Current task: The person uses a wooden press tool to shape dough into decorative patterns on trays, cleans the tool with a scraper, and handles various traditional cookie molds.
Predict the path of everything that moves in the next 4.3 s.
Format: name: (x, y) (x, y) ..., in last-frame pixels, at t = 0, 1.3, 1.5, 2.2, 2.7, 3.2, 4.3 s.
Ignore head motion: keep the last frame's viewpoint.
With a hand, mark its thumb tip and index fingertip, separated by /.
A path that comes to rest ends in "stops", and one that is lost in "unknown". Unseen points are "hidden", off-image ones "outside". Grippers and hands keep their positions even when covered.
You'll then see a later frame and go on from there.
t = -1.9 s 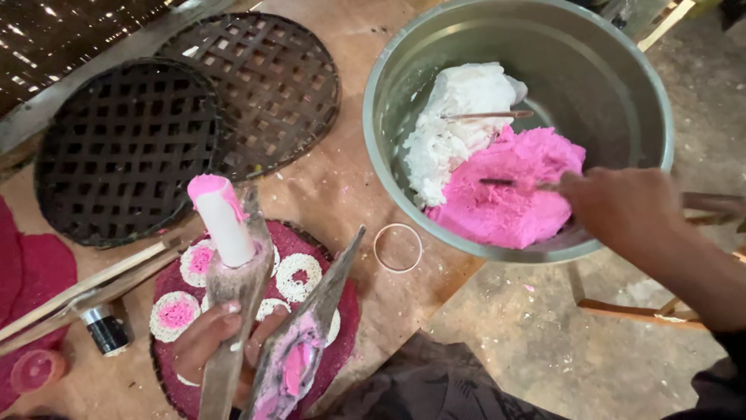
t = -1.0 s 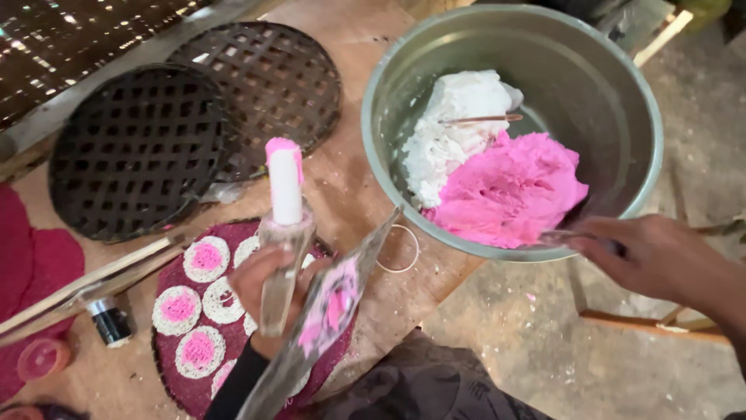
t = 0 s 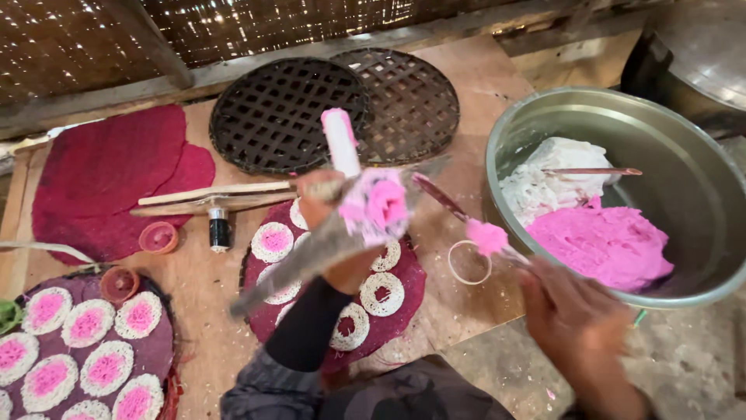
wooden press plunger with white piston: (345, 163) (475, 267) (453, 263) (372, 302) (356, 294) (345, 306) (362, 306)
wooden press holder with red barrel: (367, 213) (290, 243) (342, 292) (337, 329) (334, 328) (331, 339) (339, 336)
long dark scraper stick: (495, 245) (611, 267) (611, 267) (611, 267) hidden hidden hidden
left hand: (388, 186)/(351, 176) (331, 247)/(328, 234) (373, 307)/(359, 281) (373, 340)/(352, 312) (182, 340)/(227, 291) (198, 325)/(229, 327) (161, 326)/(205, 300)
right hand: (520, 271)/(532, 261) (499, 267)/(454, 257) (452, 281)/(448, 250) (418, 343)/(408, 283) (417, 299)/(427, 287) (398, 308)/(418, 303) (407, 311)/(407, 299)

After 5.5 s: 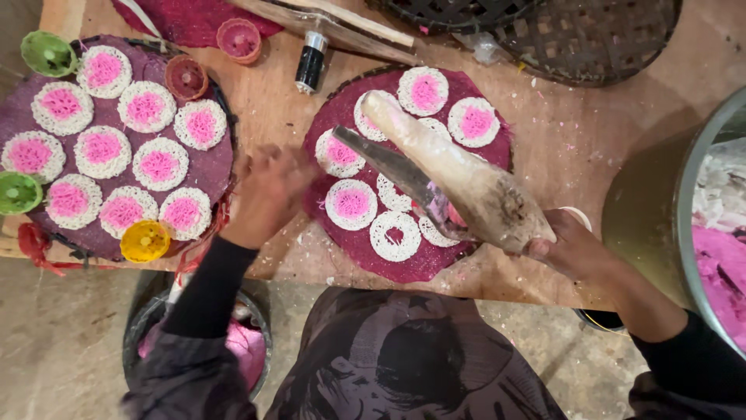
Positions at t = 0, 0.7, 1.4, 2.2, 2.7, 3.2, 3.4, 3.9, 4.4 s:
wooden press plunger with white piston: (484, 196) (425, 215) (414, 211) (427, 166) (419, 161) (583, 105) (611, 104) (591, 148) (512, 220)
wooden press holder with red barrel: (434, 201) (396, 236) (386, 226) (399, 184) (388, 174) (529, 118) (569, 103) (552, 140) (474, 199)
left hand: (307, 178)/(315, 159) (273, 156)/(304, 188) (282, 149)/(302, 183) (295, 96)/(311, 130) (283, 86)/(304, 124) (313, 163)/(288, 142) (328, 188)/(303, 170) (319, 159)/(310, 162) (395, 89)/(403, 67)
right hand: (533, 249)/(518, 245) (478, 231)/(483, 238) (461, 226)/(476, 230) (473, 181)/(482, 195) (466, 178)/(472, 175) (570, 161)/(538, 162) (582, 159)/(555, 155) (546, 202)/(536, 195) (533, 279)/(527, 264)

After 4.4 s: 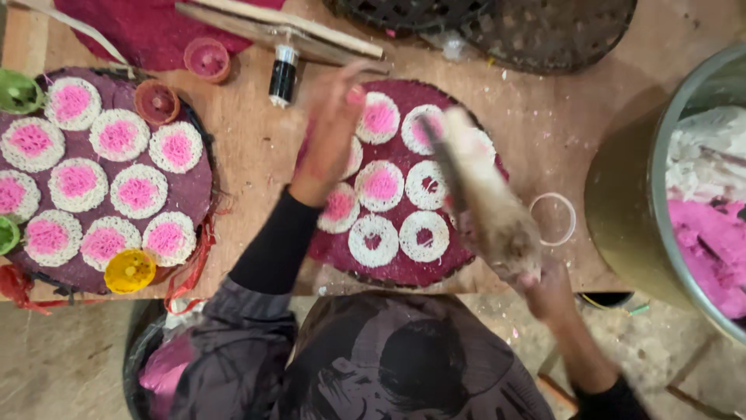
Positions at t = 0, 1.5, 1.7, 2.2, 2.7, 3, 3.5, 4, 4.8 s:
wooden press plunger with white piston: (495, 216) (377, 213) (415, 208) (469, 184) (478, 169) (453, 173) (395, 194) (387, 198) (408, 209)
wooden press holder with red barrel: (457, 198) (356, 228) (384, 220) (429, 188) (441, 173) (418, 180) (374, 213) (367, 217) (382, 226)
round tray with maroon cloth and cookies: (396, 183) (398, 176) (398, 176) (400, 182) (406, 177) stops
left hand: (363, 97)/(371, 76) (230, 161)/(266, 189) (256, 170)/(283, 168) (331, 244)/(312, 241) (317, 195)/(306, 187) (310, 124)/(296, 113) (243, 128)/(279, 165) (258, 138)/(277, 173) (349, 192)/(364, 185)
right hand: (520, 271)/(514, 257) (423, 223)/(438, 218) (458, 225)/(460, 234) (508, 234)/(477, 235) (520, 220)/(471, 206) (490, 194)/(488, 222) (444, 198)/(464, 233) (433, 207)/(464, 233) (451, 219)/(452, 212)

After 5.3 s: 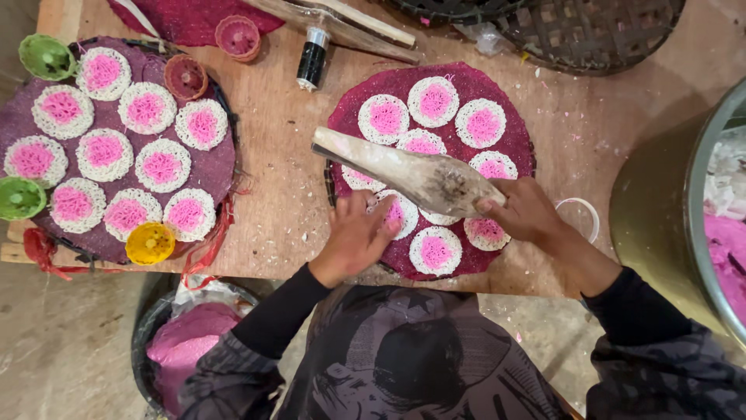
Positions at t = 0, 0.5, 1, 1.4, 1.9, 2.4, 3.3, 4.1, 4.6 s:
wooden press plunger with white piston: (437, 183) (381, 196) (516, 146) (690, 250) (516, 155) (526, 222) (544, 239) (528, 151) (532, 97)
wooden press holder with red barrel: (402, 192) (368, 226) (447, 198) (406, 211) (370, 175) (398, 170) (469, 124) (457, 61) (438, 66)
left hand: (393, 230)/(387, 202) (411, 193)/(405, 162) (432, 213)/(438, 182) (433, 240)/(438, 197) (448, 150)/(445, 120) (444, 139)/(459, 133) (487, 161)/(489, 133) (471, 90)/(469, 44) (472, 48)/(464, 24)
right hand: (480, 202)/(483, 193) (455, 214)/(466, 187) (474, 136)/(496, 96) outside (623, 183)/(603, 187) (602, 203)/(621, 146) (561, 229)/(535, 177) outside outside

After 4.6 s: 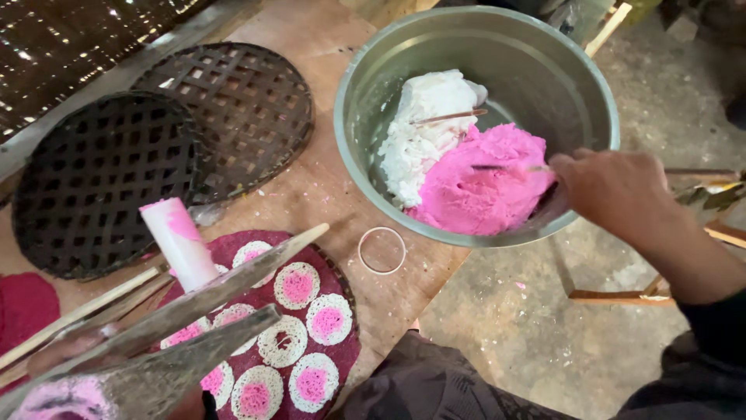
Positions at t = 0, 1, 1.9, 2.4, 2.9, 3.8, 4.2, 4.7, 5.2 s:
wooden press plunger with white piston: (204, 297) (212, 276) (185, 187) (191, 207) (177, 202) (200, 219) (270, 235) (337, 335) (358, 279)
wooden press holder with red barrel: (82, 397) (201, 375) (280, 232) (279, 244) (245, 239) (270, 258) (170, 294) (209, 308) (263, 373)
long dark scraper stick: (565, 170) (558, 207) (390, 242) (404, 225) (421, 218) (390, 262) (539, 178) (511, 164) (511, 164)
left hand: (100, 354)/(76, 352) (178, 302)/(159, 304) (278, 223)/(256, 220) (273, 225)/(231, 232) (252, 226)/(237, 216) (254, 248)/(237, 240) (181, 273)/(169, 257) (228, 297)/(227, 277) (297, 376)/(269, 363)
right hand: (564, 180)/(560, 171) (525, 217)/(505, 210) (432, 275)/(384, 236) (437, 260)/(394, 231) (434, 249)/(409, 217) (411, 299)/(397, 278) (553, 199)/(544, 187) (385, 288)/(346, 300) (361, 309)/(342, 262)

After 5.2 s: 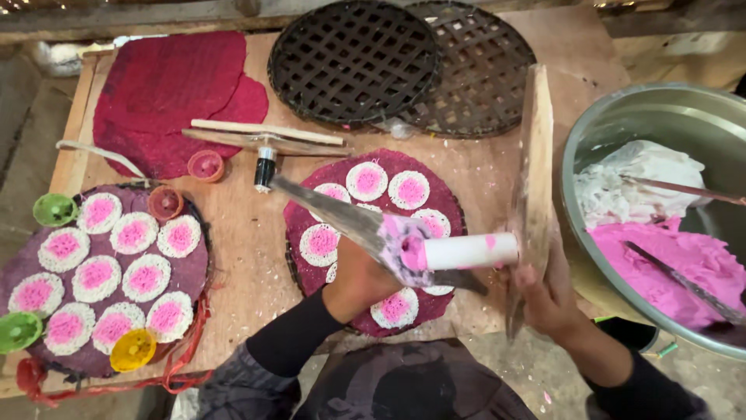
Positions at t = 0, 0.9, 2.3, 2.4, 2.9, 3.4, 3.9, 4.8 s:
wooden press plunger with white piston: (525, 243) (435, 256) (382, 222) (383, 221) (396, 216) (471, 115) (447, 131) (447, 131)
wooden press holder with red barrel: (402, 249) (401, 273) (374, 245) (373, 245) (381, 237) (501, 120) (481, 128) (481, 128)
round tray with maroon cloth and cookies: (375, 241) (375, 241) (375, 241) (375, 241) (375, 241) (375, 241) (372, 228) (350, 222)
left hand: (425, 271)/(417, 245) (268, 250)/(306, 164) (274, 190)/(289, 213) (267, 181)/(287, 207) (248, 133)/(299, 167) (292, 250)/(254, 234) (308, 281)/(281, 270) (241, 299)/(231, 278)
right hand: (521, 263)/(519, 221) (516, 292)/(485, 276) (441, 231)/(458, 244) (439, 236)/(452, 243) (492, 271)/(467, 226) (474, 160)/(513, 149) (453, 186)/(459, 179) (422, 167)/(436, 166)

